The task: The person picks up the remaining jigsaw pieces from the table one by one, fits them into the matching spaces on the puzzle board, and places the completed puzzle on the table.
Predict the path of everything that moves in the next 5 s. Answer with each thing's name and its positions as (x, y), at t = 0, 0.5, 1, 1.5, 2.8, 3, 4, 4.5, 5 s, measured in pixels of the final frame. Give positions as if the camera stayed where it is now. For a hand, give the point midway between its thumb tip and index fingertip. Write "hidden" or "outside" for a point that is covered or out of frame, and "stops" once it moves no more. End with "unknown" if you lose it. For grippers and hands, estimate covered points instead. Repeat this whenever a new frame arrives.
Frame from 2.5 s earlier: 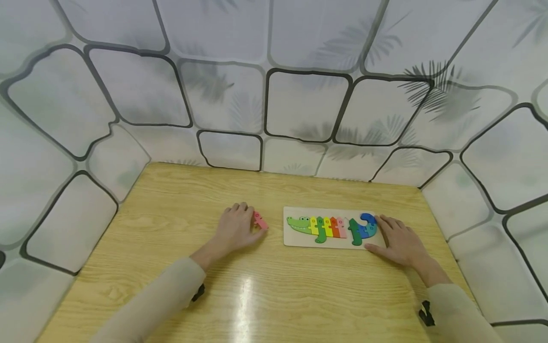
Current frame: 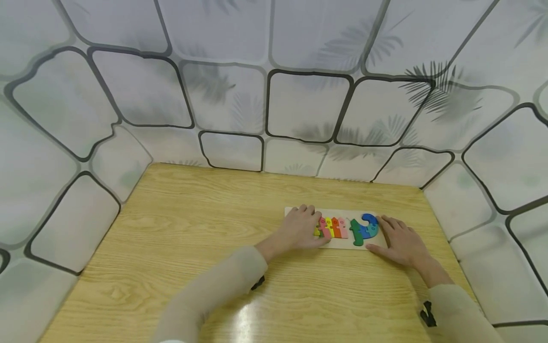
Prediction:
coral pink wooden puzzle piece: (325, 230) (337, 234) (342, 233) (347, 232) stops
left hand: (323, 227) (335, 232) (341, 232) (345, 230) (349, 225) stops

